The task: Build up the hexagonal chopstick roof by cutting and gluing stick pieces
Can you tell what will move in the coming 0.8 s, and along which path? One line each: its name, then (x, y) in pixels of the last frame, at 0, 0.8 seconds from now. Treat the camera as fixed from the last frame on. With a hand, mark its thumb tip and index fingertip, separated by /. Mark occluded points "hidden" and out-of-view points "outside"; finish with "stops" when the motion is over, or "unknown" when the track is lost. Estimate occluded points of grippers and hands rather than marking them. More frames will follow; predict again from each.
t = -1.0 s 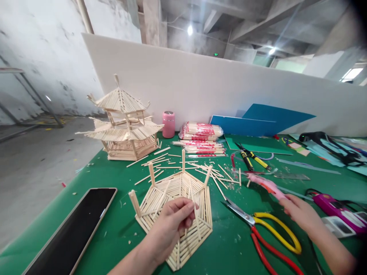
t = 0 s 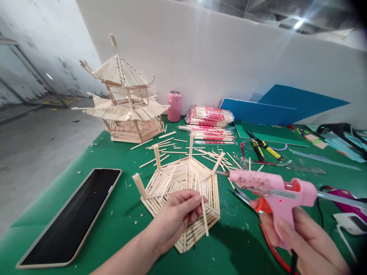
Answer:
pink hot glue gun: (301, 171) (256, 192)

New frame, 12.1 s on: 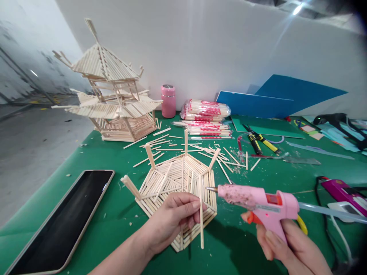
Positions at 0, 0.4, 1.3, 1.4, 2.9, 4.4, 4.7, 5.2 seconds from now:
pink hot glue gun: (265, 208) (281, 181) (274, 180) stops
wooden chopstick piece: (201, 212) (198, 206) (182, 185) (182, 184) (186, 195) stops
left hand: (201, 204)/(206, 211) (200, 199)/(202, 204) (183, 181)/(185, 186) (182, 180)/(184, 188) (186, 186)/(186, 197) (189, 188)/(190, 200) stops
right hand: (267, 230)/(253, 222) (284, 194)/(281, 190) (195, 185)/(197, 191) (193, 183)/(195, 190) (192, 183)/(194, 186) (191, 185)/(194, 189) stops

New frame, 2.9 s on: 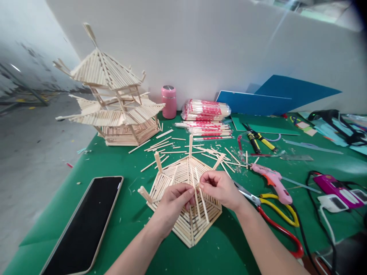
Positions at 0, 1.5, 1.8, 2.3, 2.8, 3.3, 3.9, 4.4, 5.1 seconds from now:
left hand: (195, 190)/(196, 200) (198, 192)/(199, 203) (199, 192)/(200, 204) (198, 192)/(200, 202) (198, 192)/(198, 205) (199, 193)/(199, 206) (202, 197)/(203, 202) (201, 195)/(203, 202) (201, 199)/(208, 208)
right hand: (200, 187)/(203, 190) (200, 189)/(203, 193) (199, 189)/(202, 192) (199, 189)/(200, 192) (197, 188)/(200, 191) (197, 182)/(195, 183) (196, 182)/(199, 191) (195, 182)/(200, 192) (207, 177)/(201, 183)

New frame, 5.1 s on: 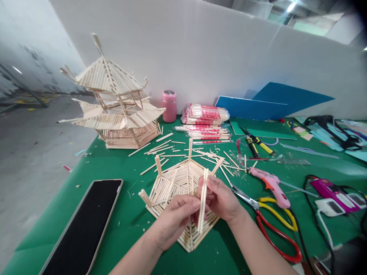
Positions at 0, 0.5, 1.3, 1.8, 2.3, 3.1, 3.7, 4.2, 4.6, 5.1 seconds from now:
wooden chopstick piece: (202, 201) (200, 207) (199, 205) (199, 204) (203, 209) (201, 191) (200, 189) stops
wooden chopstick piece: (204, 202) (203, 208) (201, 205) (201, 205) (205, 209) (203, 192) stops
left hand: (201, 202)/(208, 211) (200, 201)/(212, 212) (201, 200)/(207, 209) (201, 199)/(206, 209) (204, 203)/(209, 217) (205, 202)/(208, 201) (193, 201)/(197, 196) (194, 202)/(198, 195) (194, 201)/(198, 192) (191, 199)/(197, 188)
right hand: (207, 180)/(201, 186) (206, 186)/(198, 194) (205, 188)/(194, 191) (203, 188)/(196, 194) (208, 183)/(203, 192) (210, 175)/(204, 175) (215, 175)/(210, 173) (215, 176)/(210, 174) (213, 177)/(207, 173) (220, 172)/(212, 172)

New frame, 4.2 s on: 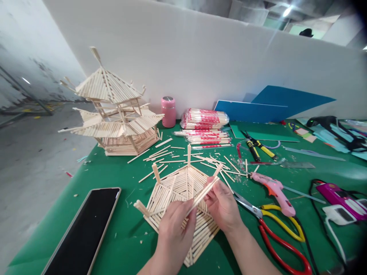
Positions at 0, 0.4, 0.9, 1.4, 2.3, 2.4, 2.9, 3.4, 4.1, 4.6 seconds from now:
wooden chopstick piece: (200, 196) (198, 196) (200, 197) (199, 196) (199, 195) (199, 195) (204, 191) (206, 191) (198, 199) (199, 198)
wooden chopstick piece: (202, 199) (200, 198) (202, 199) (201, 199) (200, 197) (200, 197) (206, 194) (207, 193) (200, 201) (201, 201)
left hand: (193, 212)/(197, 205) (193, 211)/(197, 201) (190, 209)/(196, 197) (190, 209)/(195, 199) (191, 205)/(195, 200) (191, 206)/(195, 201) (193, 206)/(194, 199) (192, 207)/(195, 203) (194, 209)/(197, 202) (192, 207)/(198, 204)
right hand: (214, 184)/(209, 182) (212, 184)/(206, 181) (219, 180)/(211, 180) (219, 180)/(214, 185) (205, 193)/(200, 190) (204, 193)/(200, 191) (213, 188)/(208, 185) (215, 187)/(210, 184) (203, 199)/(198, 197) (202, 199)/(196, 197)

